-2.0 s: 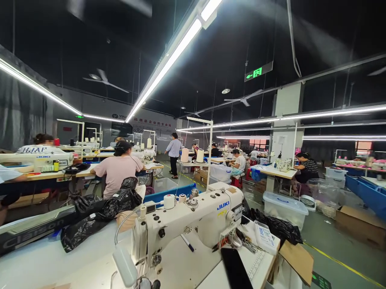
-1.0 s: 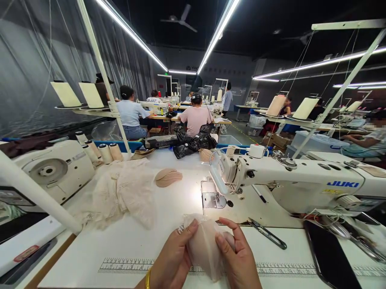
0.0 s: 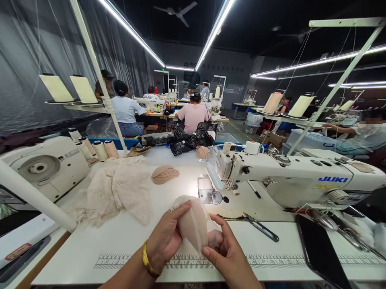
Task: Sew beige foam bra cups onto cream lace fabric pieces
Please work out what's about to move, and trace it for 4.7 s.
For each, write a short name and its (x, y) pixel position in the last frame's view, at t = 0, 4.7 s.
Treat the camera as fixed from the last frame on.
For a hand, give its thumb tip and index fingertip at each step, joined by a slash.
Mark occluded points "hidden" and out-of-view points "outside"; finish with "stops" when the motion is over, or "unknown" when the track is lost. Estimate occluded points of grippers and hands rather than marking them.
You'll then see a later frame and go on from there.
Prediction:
cream lace piece with foam cup: (194, 225) (210, 200)
left hand: (192, 202)/(192, 203) (209, 208)/(214, 201)
right hand: (204, 244)/(208, 215) (226, 205)/(215, 199)

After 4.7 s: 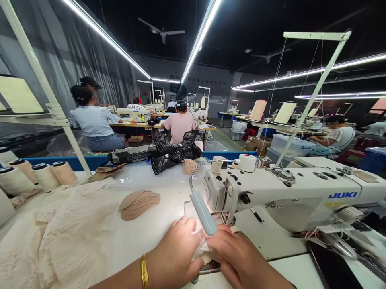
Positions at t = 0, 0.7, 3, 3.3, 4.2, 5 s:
cream lace piece with foam cup: (202, 245) (209, 250) (206, 242) (191, 216) stops
right hand: (225, 252)/(207, 245) (225, 240)/(210, 242) (226, 247)/(215, 254) (224, 243)/(214, 248) unknown

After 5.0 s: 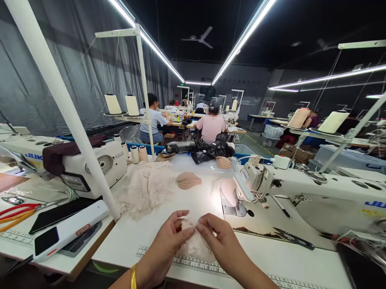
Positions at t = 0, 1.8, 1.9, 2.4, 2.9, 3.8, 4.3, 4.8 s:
cream lace fabric piece: (194, 241) (202, 221) (202, 221) (205, 226) (214, 236) (219, 210) (229, 213) (232, 216)
stack of beige foam cups: (224, 163) (214, 172) (207, 187) (196, 184) stops
beige foam bra cup: hidden hidden hidden hidden (205, 197) (218, 205) (228, 208) (231, 211)
left hand: (190, 223)/(188, 209) (214, 177)/(219, 168) (207, 190)/(214, 180) (201, 187)/(205, 186) (198, 193)/(196, 194) (207, 202)/(207, 207) (223, 214)/(225, 221) (225, 213)/(227, 219)
right hand: (199, 223)/(202, 234) (211, 218)/(217, 226) (212, 218)/(217, 226) (215, 215)/(218, 224) (223, 211)/(226, 219) (237, 217)/(231, 209) (241, 217)/(236, 223) (249, 217)/(238, 217)

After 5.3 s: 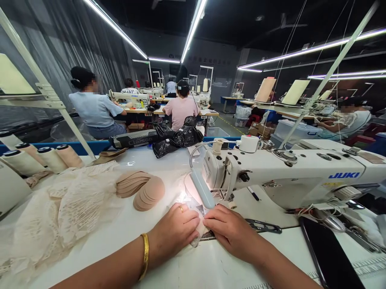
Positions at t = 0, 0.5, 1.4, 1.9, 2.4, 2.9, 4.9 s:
cream lace fabric piece: (197, 227) (200, 224) (196, 210) (187, 218) (151, 276) (171, 287) (192, 222)
beige foam bra cup: (196, 220) (200, 218) (196, 205) (189, 227) (158, 286) (176, 288) hidden
left hand: (196, 227)/(194, 230) (200, 217)/(201, 214) (198, 209)/(198, 211) (186, 238)/(193, 227) outside/(166, 257) (155, 273)/(166, 248) (197, 246)/(200, 239)
right hand: (215, 225)/(202, 228) (217, 218)/(205, 219) (220, 218)/(207, 217) (194, 226)/(194, 208) outside/(172, 260) outside/(199, 236) (201, 222)/(201, 226)

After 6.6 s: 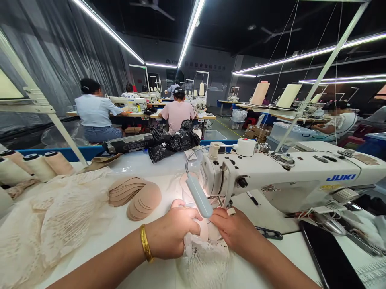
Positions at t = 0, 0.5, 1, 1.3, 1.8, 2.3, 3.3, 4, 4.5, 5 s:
cream lace fabric piece: (204, 255) (204, 250) (203, 237) (203, 237) (196, 221) (201, 219) (200, 219) (198, 213) stops
beige foam bra cup: (203, 230) (204, 230) (201, 224) (201, 225) (199, 229) (201, 228) (198, 226) (196, 221) (197, 222) (198, 225)
left hand: (191, 242)/(193, 247) (184, 240)/(189, 244) (198, 228)/(196, 233) (195, 232)/(197, 234) (198, 261)/(197, 231) (187, 238)/(197, 237) (192, 223)/(203, 223) (189, 223)/(201, 222) (188, 227)/(201, 223) (189, 228)/(204, 219)

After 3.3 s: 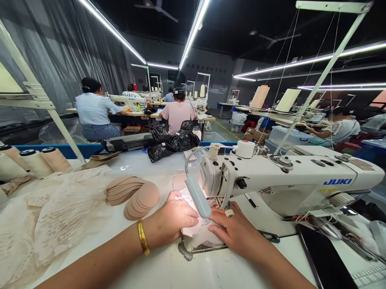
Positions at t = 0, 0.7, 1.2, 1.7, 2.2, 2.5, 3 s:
cream lace fabric piece: (198, 221) (196, 214) (197, 215) (195, 215) (191, 213) (189, 205) (180, 193)
beige foam bra cup: (196, 227) (194, 222) (195, 223) (196, 226) (194, 218) (191, 209) (184, 195)
left hand: (190, 224)/(200, 225) (187, 224)/(199, 223) (186, 228)/(199, 224) (187, 229)/(202, 220) (200, 259)/(193, 247) (197, 235)/(190, 236) (169, 190)/(178, 188)
right hand: (212, 225)/(204, 220) (218, 212)/(214, 215) (218, 213)/(213, 215) (217, 213)/(220, 230) (212, 236)/(207, 242) (213, 227)/(207, 233) (213, 223)/(208, 225)

